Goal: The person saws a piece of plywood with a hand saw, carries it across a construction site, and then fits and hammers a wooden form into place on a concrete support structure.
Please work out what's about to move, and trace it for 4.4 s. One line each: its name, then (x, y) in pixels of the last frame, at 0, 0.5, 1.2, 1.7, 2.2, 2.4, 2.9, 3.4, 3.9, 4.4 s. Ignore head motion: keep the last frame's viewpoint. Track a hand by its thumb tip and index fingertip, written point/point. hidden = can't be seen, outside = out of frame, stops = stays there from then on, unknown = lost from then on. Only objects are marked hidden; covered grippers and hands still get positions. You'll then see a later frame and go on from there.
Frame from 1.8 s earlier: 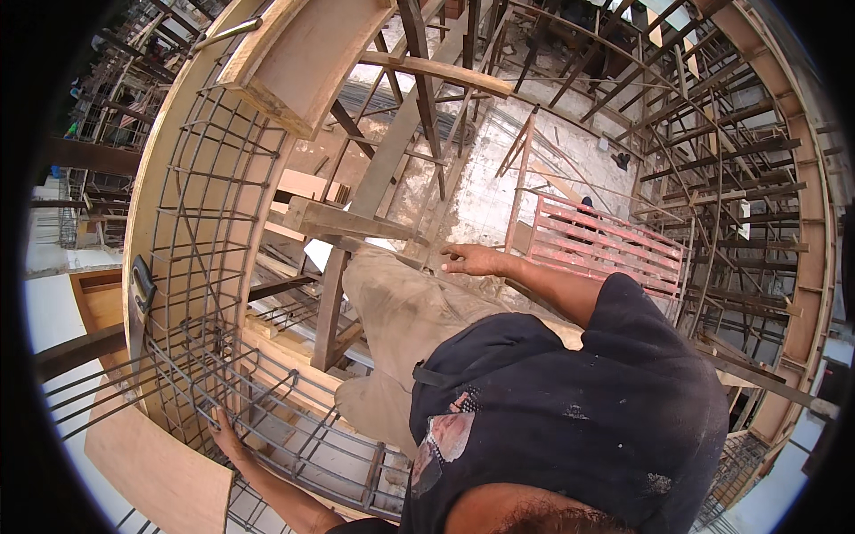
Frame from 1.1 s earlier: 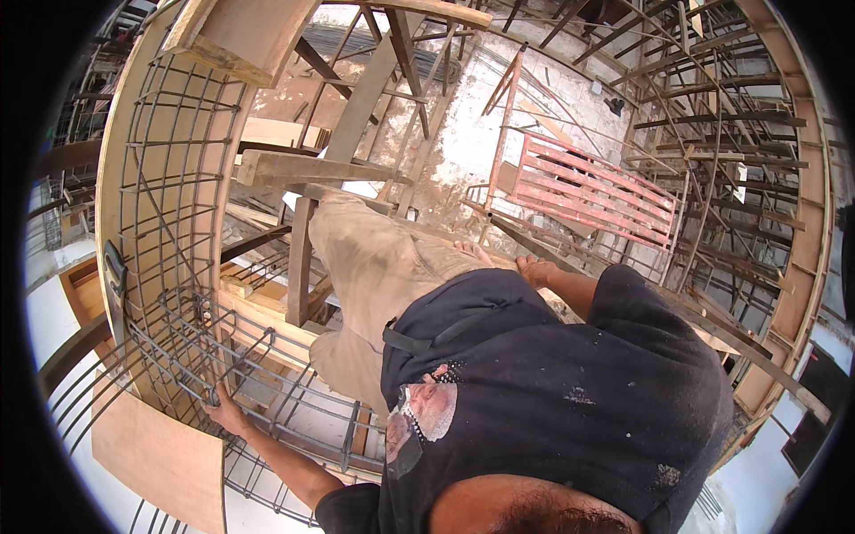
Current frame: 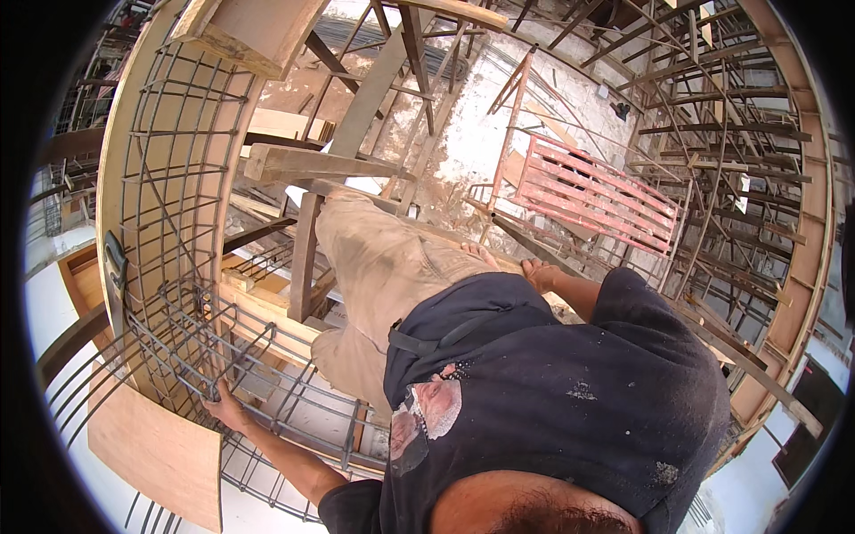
right hand: (514, 285)/(523, 264) (456, 204)/(462, 197) (340, 264)/(326, 227) stops

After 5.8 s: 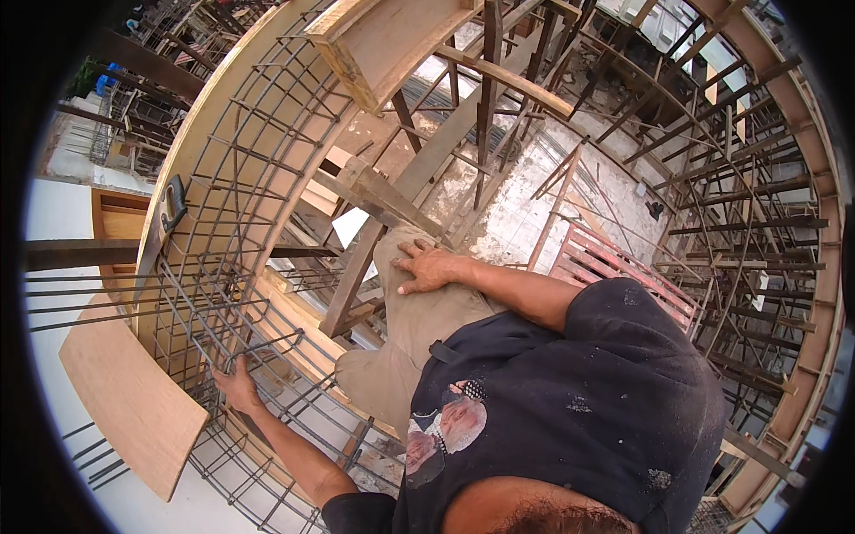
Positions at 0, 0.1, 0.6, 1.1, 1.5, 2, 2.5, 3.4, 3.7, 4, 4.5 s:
left hand: (241, 357)/(211, 365) (241, 349)/(210, 359) (242, 356)/(212, 366) (240, 357)/(212, 366) (239, 357)/(211, 366) (239, 359)/(211, 370) (241, 359)/(210, 370) (242, 362)/(212, 373) (241, 367)/(212, 376) (242, 365)/(213, 375) (256, 410)/(247, 414)
right hand: (405, 293)/(396, 260) (427, 289)/(418, 257) (516, 310)/(518, 303) (561, 302)/(569, 305) (597, 299)/(607, 307) (587, 315)/(585, 320) (586, 316)/(584, 322) (583, 285)/(584, 289) (589, 280)/(589, 284) (595, 272)/(595, 276) (590, 255)/(591, 258)

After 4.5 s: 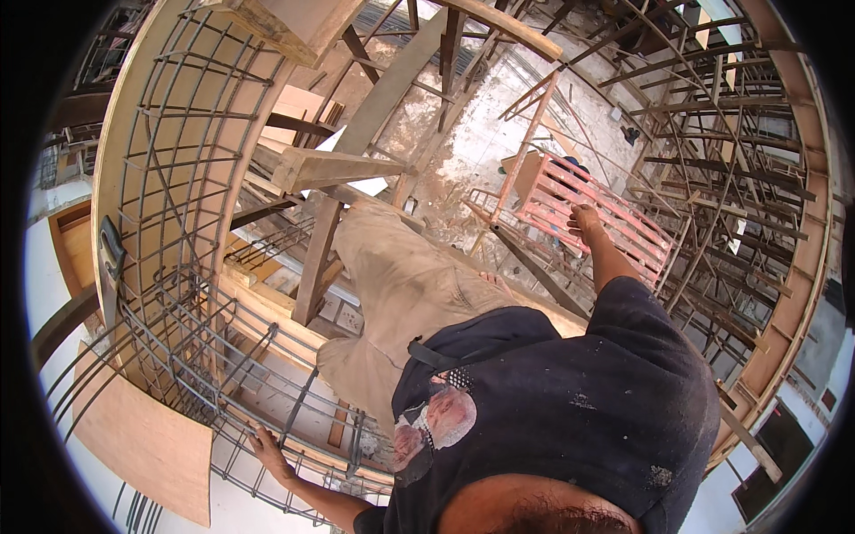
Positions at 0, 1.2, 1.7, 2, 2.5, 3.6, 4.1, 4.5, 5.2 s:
timber-framed plywood form panel: (528, 174) (528, 174) (528, 174) (528, 174) (528, 174) (450, 150) (452, 155) (457, 161) (413, 210)
left hand: (258, 428)/(250, 428) (272, 448)/(290, 443) (272, 450)/(293, 447) (275, 448)/(291, 451) (275, 446)/(289, 450) (292, 466)/(297, 458) (305, 472)/(306, 465) (283, 456)/(297, 455) (475, 292)/(424, 216)
right hand: (570, 205)/(570, 207) (491, 174)/(498, 170) (483, 170)/(491, 165) (481, 179)/(487, 169) (483, 179)/(490, 165) (462, 167)/(452, 157) (479, 179)/(462, 164) (500, 175)/(485, 151) (537, 249)/(519, 175)

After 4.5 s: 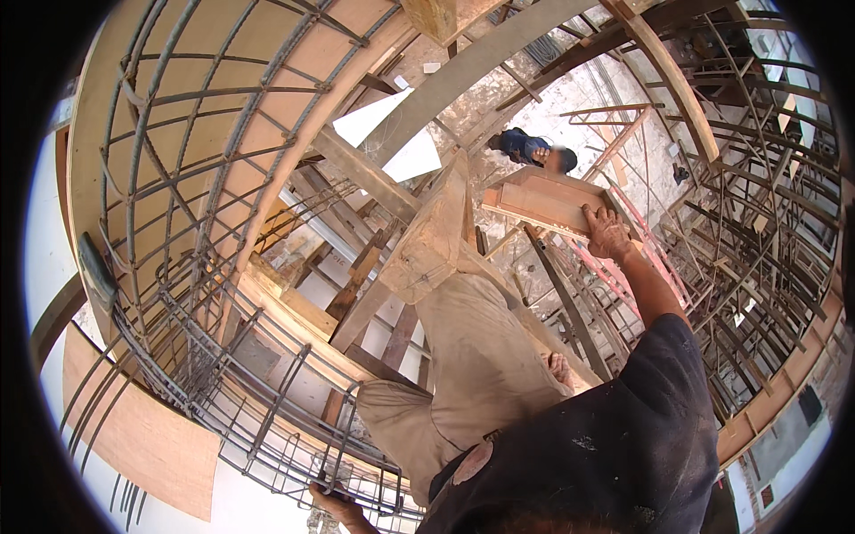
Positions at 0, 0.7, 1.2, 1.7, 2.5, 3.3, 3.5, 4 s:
timber-framed plywood form panel: (554, 204) outside outside outside outside outside (196, 502) outside
left hand: (307, 484)/(320, 481) (601, 470)/(631, 479) outside (343, 470)/(290, 438) (368, 517)/outside outside unknown
right hand: (595, 240)/(588, 206) (652, 432)/(675, 369) outside (676, 499)/(721, 358) (524, 510)/outside unknown

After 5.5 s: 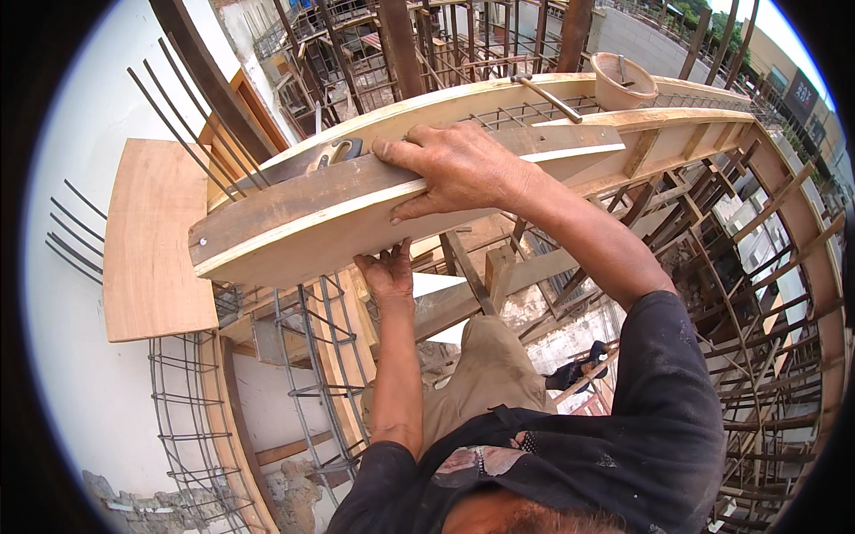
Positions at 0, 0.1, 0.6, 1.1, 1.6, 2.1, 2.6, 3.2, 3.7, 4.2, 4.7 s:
timber-framed plywood form panel: (381, 207) (377, 205) (402, 177) (414, 212) (403, 230) (416, 204) (350, 249) (367, 272) (393, 168) (417, 211) (408, 226)
left hand: (345, 249)/(360, 233) (342, 247)/(360, 233) (371, 226)/(392, 215) (400, 245)/(419, 232) (397, 252)/(415, 242) (376, 259)/(408, 236) (406, 186)/(432, 159) (347, 283)/(382, 245) (414, 215)/(433, 211) (441, 245)/(447, 242) (431, 257)/(435, 260)
right hand: (407, 221)/(382, 153) (413, 214)/(394, 150) (448, 180)/(435, 115) (424, 208)/(404, 161) (403, 227)/(387, 187) (454, 205)/(440, 140) (452, 329)/(391, 290) (454, 140)/(467, 109) (483, 105)/(462, 58) (478, 184)/(457, 146) (463, 196)/(443, 164)

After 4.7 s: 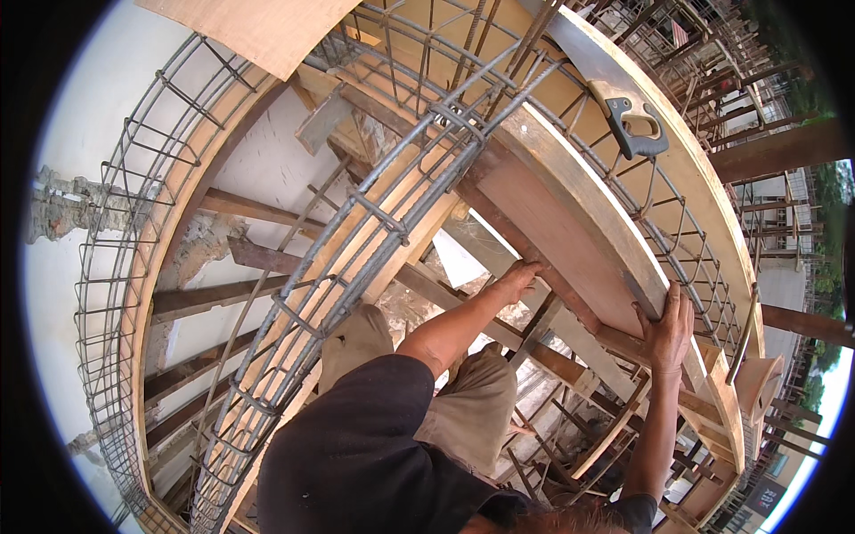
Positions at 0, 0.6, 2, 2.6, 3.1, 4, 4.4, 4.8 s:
timber-framed plywood form panel: (574, 234) (592, 256) (611, 257) (615, 260) (607, 245) (592, 245) stops
left hand: (546, 266)/(542, 264) (569, 200)/(598, 160) (557, 184)/(577, 148) (569, 177)/(585, 144) (565, 168)/(583, 131) (328, 321)/(323, 247) (329, 332)/(331, 281) (325, 327)/(327, 292)
right hand: (641, 309)/(675, 279) (689, 342)/(716, 355) (662, 330)/(656, 341) (632, 343)/(632, 343) (467, 378)/(481, 367) (591, 337)/(599, 337) (600, 348)/(608, 341) (600, 342)/(602, 344)

